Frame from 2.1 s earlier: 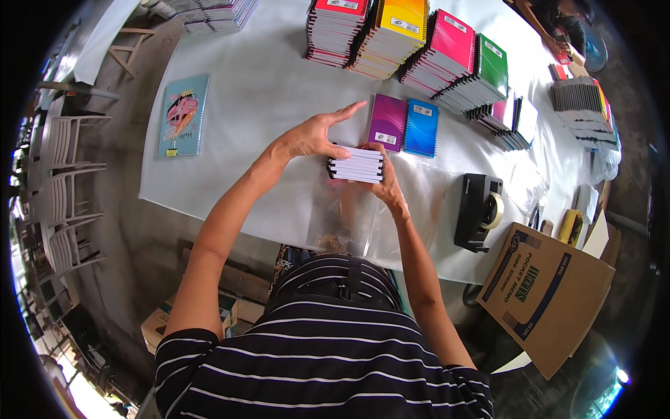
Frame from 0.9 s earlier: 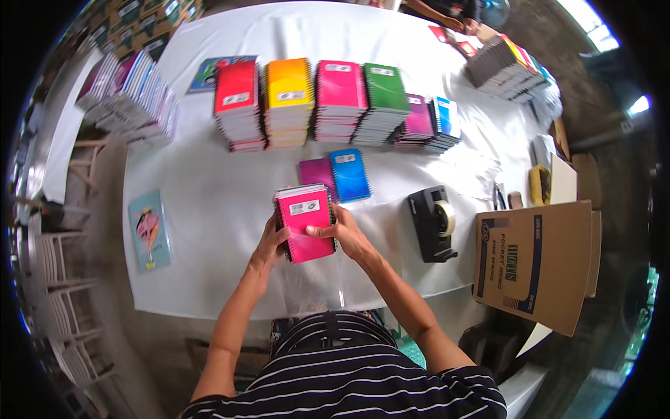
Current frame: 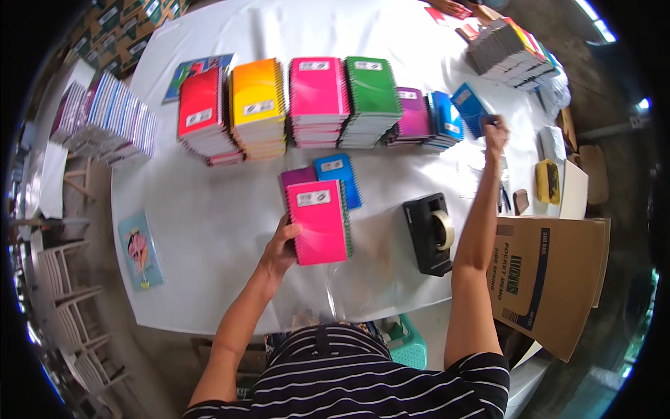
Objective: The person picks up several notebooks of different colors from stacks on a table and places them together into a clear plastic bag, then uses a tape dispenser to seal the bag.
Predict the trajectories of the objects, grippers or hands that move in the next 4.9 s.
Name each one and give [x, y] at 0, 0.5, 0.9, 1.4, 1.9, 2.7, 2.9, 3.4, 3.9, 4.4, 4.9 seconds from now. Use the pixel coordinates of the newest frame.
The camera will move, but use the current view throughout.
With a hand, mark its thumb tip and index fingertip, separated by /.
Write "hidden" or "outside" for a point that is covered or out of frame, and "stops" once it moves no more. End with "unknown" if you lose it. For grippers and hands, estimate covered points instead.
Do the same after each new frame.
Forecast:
stack of spiral notebooks: [319, 222] [313, 257] [323, 277] [321, 268] [327, 275] [328, 266] [327, 267] stops
blue spiral notebook: [472, 109] [328, 257] [333, 295] [324, 283] [328, 279] [330, 266] [329, 267] stops
left hand: [302, 226]/[322, 205] [301, 267]/[315, 230] [323, 294]/[293, 234] [315, 290]/[300, 248] [317, 281]/[309, 260] [317, 265]/[312, 257] [305, 266]/[307, 265] [320, 274]/[304, 246] [327, 274]/[318, 252] [330, 274]/[300, 250] [329, 276]/[295, 252]
right hand: [491, 123]/[493, 119] [347, 252]/[361, 194] [319, 299]/[336, 254] [325, 286]/[333, 249] [332, 284]/[336, 253] [339, 263]/[349, 255] [379, 266]/[395, 260] [391, 276]/[394, 276] [335, 302]/[331, 293] [342, 243]/[340, 230] [324, 227]/[325, 220]

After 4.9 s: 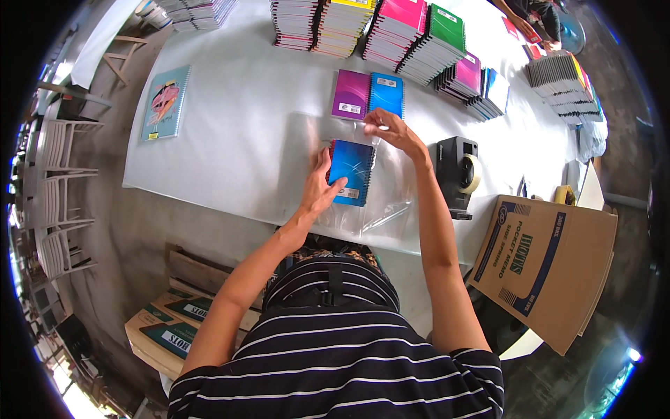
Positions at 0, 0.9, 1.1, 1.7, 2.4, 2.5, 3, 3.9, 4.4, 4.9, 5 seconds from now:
blue spiral notebook: [351, 172] [350, 172] [349, 172] [350, 170] [348, 170] [352, 170] [347, 158] [346, 162] [347, 167] stops
clear plastic wrapper: [353, 173] [354, 177] [352, 178] [358, 180] [344, 181] [349, 181] [352, 171] [340, 170] [340, 175] stops
left hand: [348, 178]/[325, 145] [340, 179]/[325, 145] [338, 179]/[323, 146] [347, 151]/[325, 112] [303, 181]/[300, 161] [304, 184]/[296, 161] [310, 218]/[320, 190] [323, 144]/[347, 140] [325, 168]/[370, 169] [326, 156]/[349, 167] [328, 148]/[350, 155]
right hand: [364, 126]/[367, 123] [367, 159]/[359, 147] [377, 162]/[371, 149] [349, 193]/[344, 187] [346, 194]/[344, 189] [346, 194]/[344, 190] [322, 186]/[334, 182] [341, 179]/[342, 179] [338, 180]/[340, 180] stops

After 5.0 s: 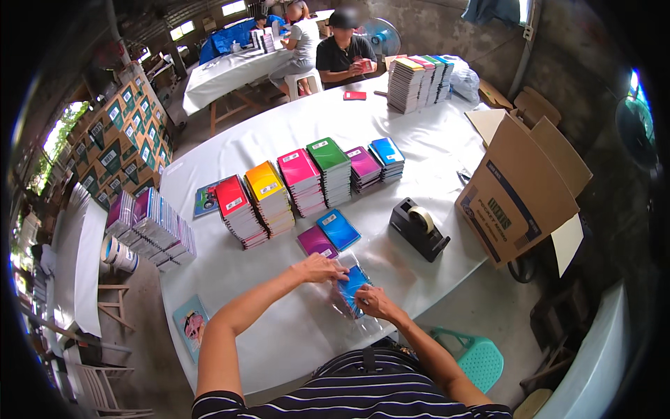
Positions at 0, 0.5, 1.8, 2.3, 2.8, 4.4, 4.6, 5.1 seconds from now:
left hand: [333, 285]/[349, 278] [347, 284]/[362, 279] [355, 282]/[366, 274] [354, 283]/[359, 239] [351, 283]/[362, 237] [357, 284]/[362, 237] [356, 282]/[364, 238] [359, 276]/[348, 230]
right hand: [356, 302]/[358, 300] [361, 296]/[361, 295] [384, 299]/[357, 297] [393, 303]/[375, 303] [443, 232]/[443, 235] [364, 288]/[375, 281] [363, 286]/[370, 279] [365, 290]/[385, 276]

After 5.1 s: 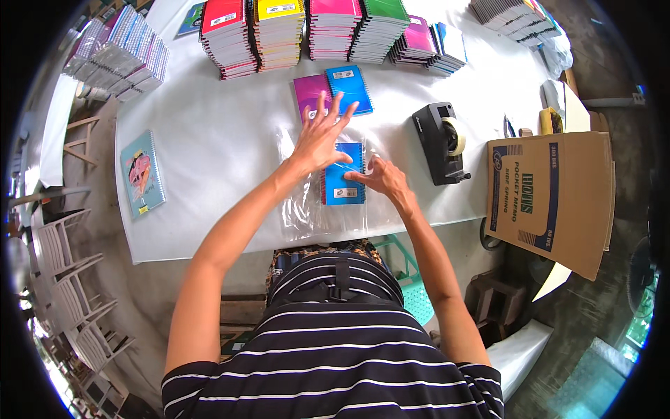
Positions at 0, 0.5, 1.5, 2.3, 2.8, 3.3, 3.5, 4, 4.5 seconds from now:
clear plastic wrapper: [332, 182] [338, 176] [347, 183] [346, 178] [345, 180] [344, 178] [343, 175] [344, 179] [340, 175]
left hand: [345, 162]/[358, 103] [301, 190]/[295, 165] [323, 197]/[350, 182] [333, 198]/[343, 178] [329, 199]/[336, 183] [335, 194]/[340, 178] [338, 187]/[344, 174] [319, 196]/[332, 169] [323, 188]/[335, 167]
right hand: [344, 180]/[372, 173] [341, 176]/[357, 157] [362, 200]/[381, 156] [352, 205]/[358, 179] [355, 207]/[363, 178] [354, 189]/[357, 181] [358, 179]/[359, 173] [367, 204]/[368, 172] [344, 196]/[352, 174]

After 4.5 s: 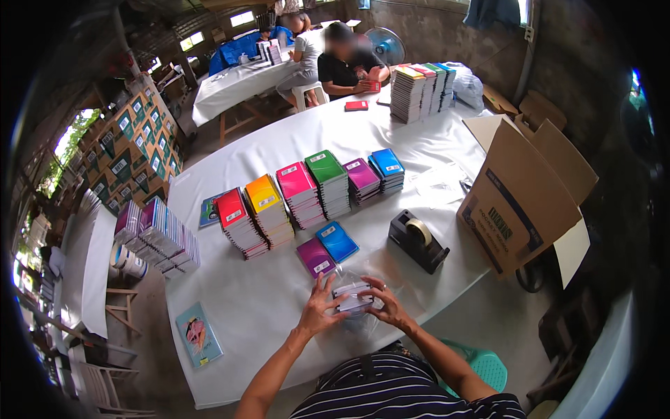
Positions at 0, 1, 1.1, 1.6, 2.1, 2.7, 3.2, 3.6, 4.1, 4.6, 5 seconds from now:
left hand: [347, 315]/[348, 297] [350, 311]/[351, 296] [350, 311]/[353, 297] [349, 314]/[351, 298] [348, 312]/[349, 297] [349, 309]/[351, 296] [347, 302]/[352, 291] [347, 299]/[352, 289] [348, 304]/[354, 292] [354, 302]/[360, 288] [350, 303]/[357, 287]
right hand: [362, 313]/[361, 296] [361, 309]/[359, 298] [361, 309]/[358, 298] [362, 312]/[360, 299] [360, 308]/[359, 298] [361, 305]/[359, 297] [361, 299]/[359, 295] [361, 296]/[359, 292] [361, 300]/[359, 295] [366, 301]/[364, 295] [364, 296]/[363, 290]

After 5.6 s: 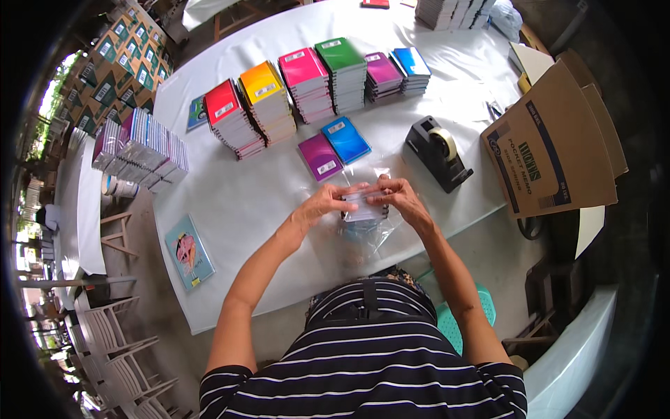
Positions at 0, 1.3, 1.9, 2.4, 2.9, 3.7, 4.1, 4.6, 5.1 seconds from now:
stack of spiral notebooks: [362, 207] [365, 212] [360, 211] [366, 210] [370, 212] [365, 207] [363, 188] [361, 196] [361, 196]
clear plastic wrapper: [362, 204] [366, 214] [362, 213] [366, 213] [369, 215] [370, 205] [363, 188] [361, 195] [361, 195]
left hand: [355, 210]/[366, 191] [349, 226]/[368, 209] [342, 227]/[362, 209] [352, 223]/[371, 208] [373, 218]/[378, 192] [354, 217]/[335, 165] [343, 202]/[315, 157] [333, 178]/[333, 161] [336, 223]/[333, 202]
right hand: [372, 203]/[367, 195] [443, 176]/[443, 168] [474, 183]/[471, 187] [375, 211]/[377, 226] [371, 223]/[371, 235] [375, 227]/[358, 212] [372, 206]/[378, 176] [395, 189]/[393, 191] [371, 218]/[372, 211]

